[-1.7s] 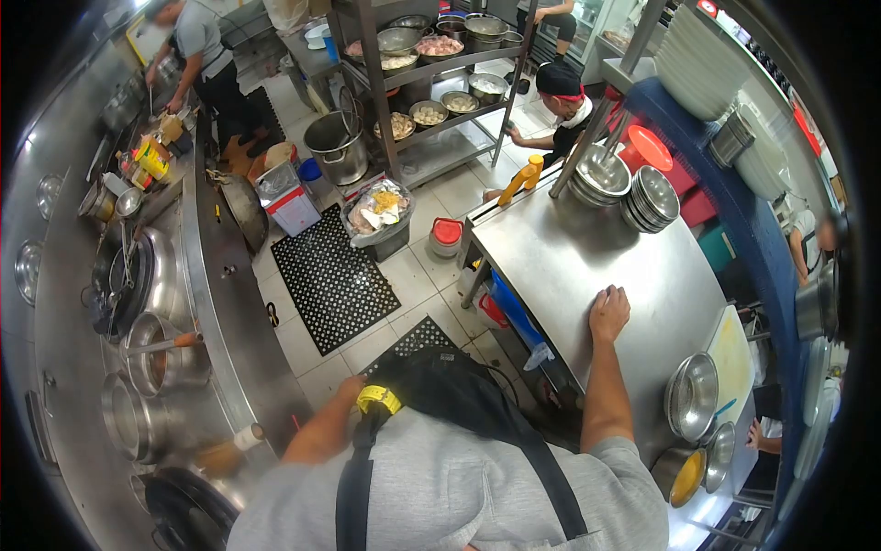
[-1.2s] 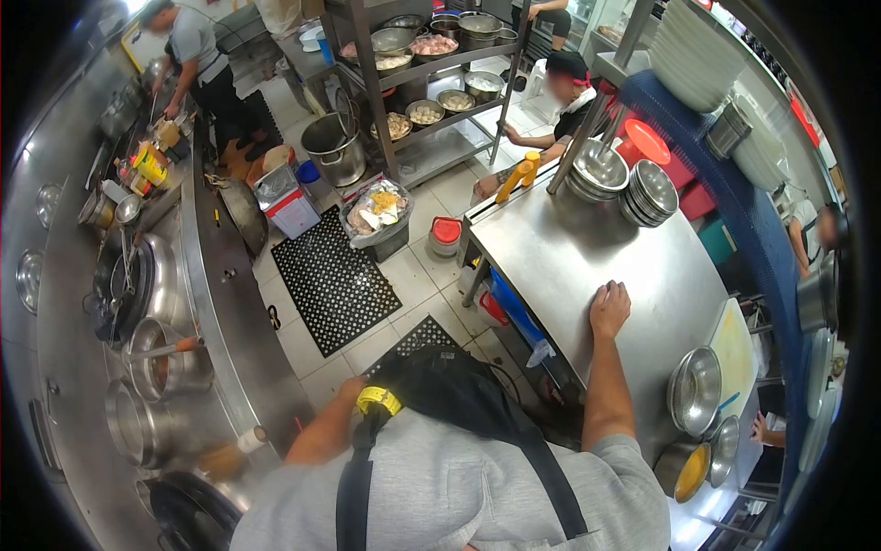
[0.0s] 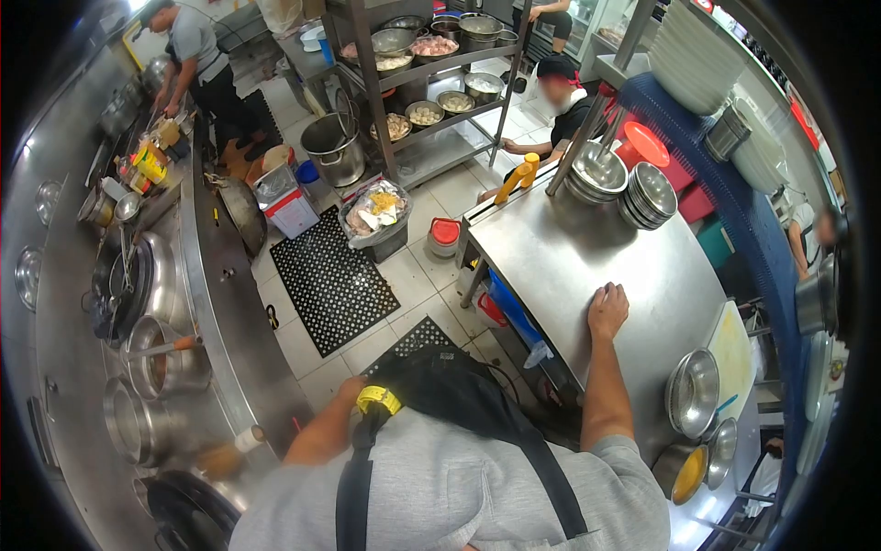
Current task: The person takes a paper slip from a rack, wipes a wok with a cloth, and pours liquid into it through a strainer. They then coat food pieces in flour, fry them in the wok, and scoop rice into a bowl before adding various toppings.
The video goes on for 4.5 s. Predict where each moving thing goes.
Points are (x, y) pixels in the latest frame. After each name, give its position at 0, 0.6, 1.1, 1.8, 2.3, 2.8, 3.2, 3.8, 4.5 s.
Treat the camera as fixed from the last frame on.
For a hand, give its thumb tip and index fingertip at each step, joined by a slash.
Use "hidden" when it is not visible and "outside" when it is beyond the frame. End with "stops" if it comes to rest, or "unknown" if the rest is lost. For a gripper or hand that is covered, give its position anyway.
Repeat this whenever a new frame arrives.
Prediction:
left hand: (370, 386)/(368, 381) (369, 388)/(368, 380) (371, 386)/(369, 381) (372, 385)/(371, 378) (373, 385)/(371, 379) (372, 385)/(370, 379) (370, 382)/(369, 380) (386, 333)/(383, 329) (381, 327)/(377, 323)

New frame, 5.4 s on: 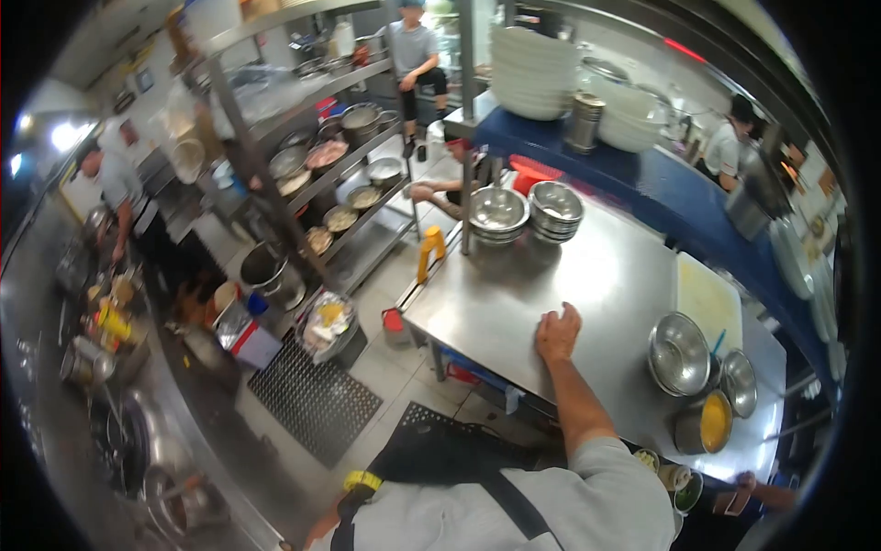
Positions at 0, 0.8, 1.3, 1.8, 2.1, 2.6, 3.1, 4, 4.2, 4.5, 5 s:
left hand: (321, 496)/(317, 494) (327, 479)/(323, 477) (347, 432)/(343, 429) (368, 405)/(364, 401) (375, 388)/(372, 383) (404, 315)/(402, 293) (456, 313)/(460, 293) (469, 313)/(470, 298) (495, 309)/(494, 287) (487, 330)/(489, 305) (484, 328)/(484, 303)
right hand: (547, 317)/(555, 309) (548, 320)/(552, 319) (542, 328)/(560, 309) (562, 346)/(564, 363) (562, 347)/(563, 365) (568, 347)/(597, 343) (572, 348)/(579, 355) (582, 376)/(582, 393) (581, 378)/(582, 394) (585, 377)/(583, 391) (583, 370)/(589, 381)

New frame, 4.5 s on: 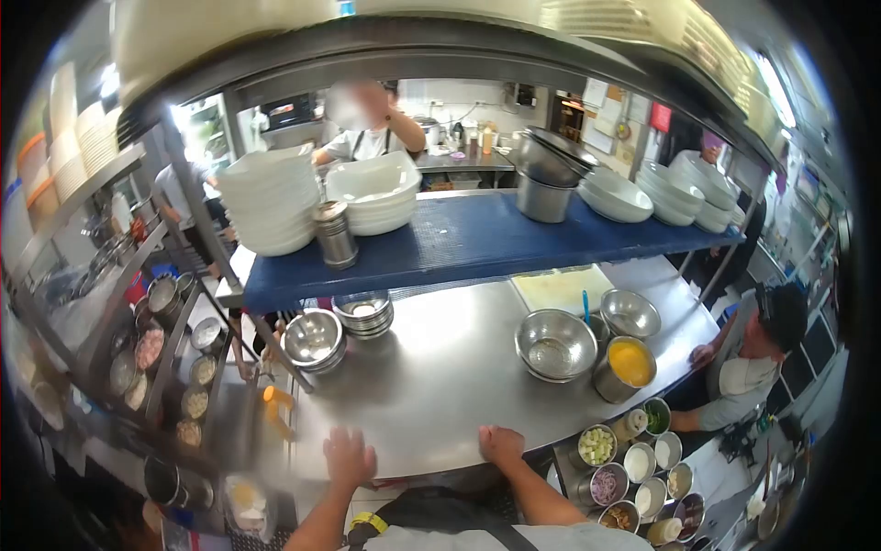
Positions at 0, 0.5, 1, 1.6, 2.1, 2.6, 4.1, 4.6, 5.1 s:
right hand: (482, 429)/(491, 437) (476, 426)/(489, 428) (480, 423)/(492, 399) (491, 412)/(501, 416) (480, 424)/(493, 401) (476, 419)/(488, 402) (321, 98)/(324, 100) (322, 94)/(320, 98) (330, 98)/(326, 101)

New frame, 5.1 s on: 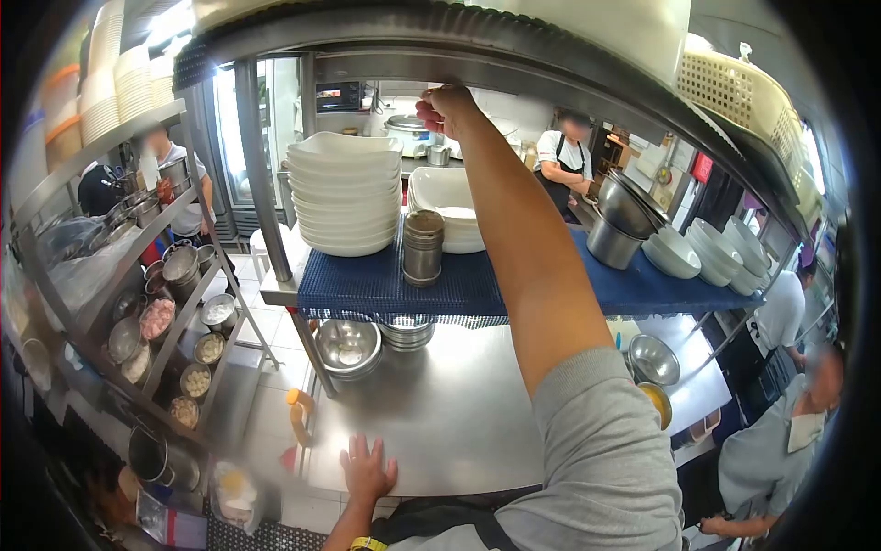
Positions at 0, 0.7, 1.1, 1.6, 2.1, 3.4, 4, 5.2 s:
white printed paper slip: hidden hidden hidden (485, 157) (456, 413) (471, 430) (544, 146) hidden
left hand: (392, 462)/(378, 441) (394, 464)/(381, 443) (394, 463)/(379, 443) (393, 457)/(381, 439) (444, 391)/(463, 386) (462, 408)/(473, 405) (427, 439)/(414, 422) (421, 456)/(408, 431)
right hand: (423, 93)/(418, 96) (426, 98)/(427, 89) (426, 94)/(422, 97) (515, 193)/(518, 195) (490, 452)/(488, 452) (481, 478)/(500, 446) (556, 150)/(551, 145) (549, 296)/(547, 274)

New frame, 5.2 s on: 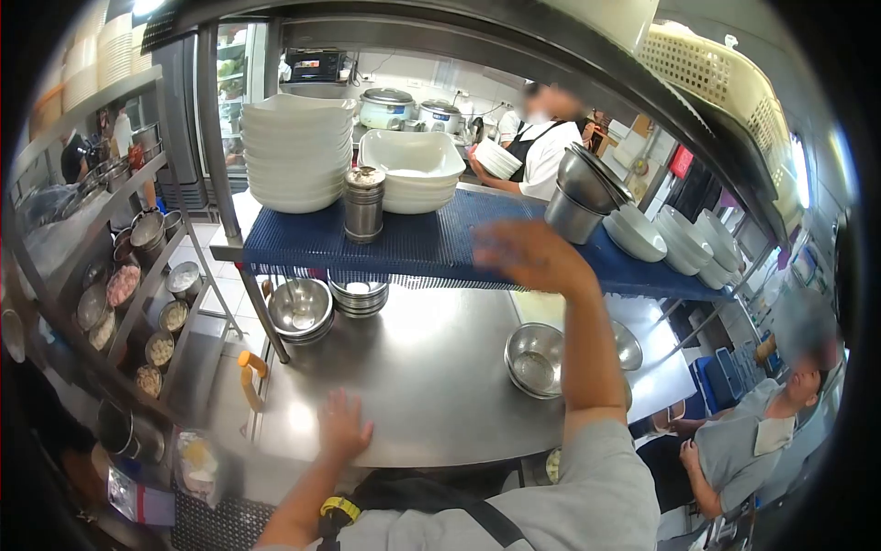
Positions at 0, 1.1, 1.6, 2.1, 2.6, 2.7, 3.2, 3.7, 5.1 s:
left hand: (369, 424)/(356, 398) (391, 413)/(380, 380) (380, 431)/(371, 407) (381, 431)/(371, 405) (382, 437)/(370, 408) stops
right hand: (489, 257)/(490, 235) (443, 414)/(456, 425) (436, 430)/(448, 443) (432, 435)/(444, 447) (430, 442)/(441, 418) (433, 434)/(445, 409) (438, 418)/(452, 394) (440, 430)/(454, 407) (448, 402)/(458, 382)

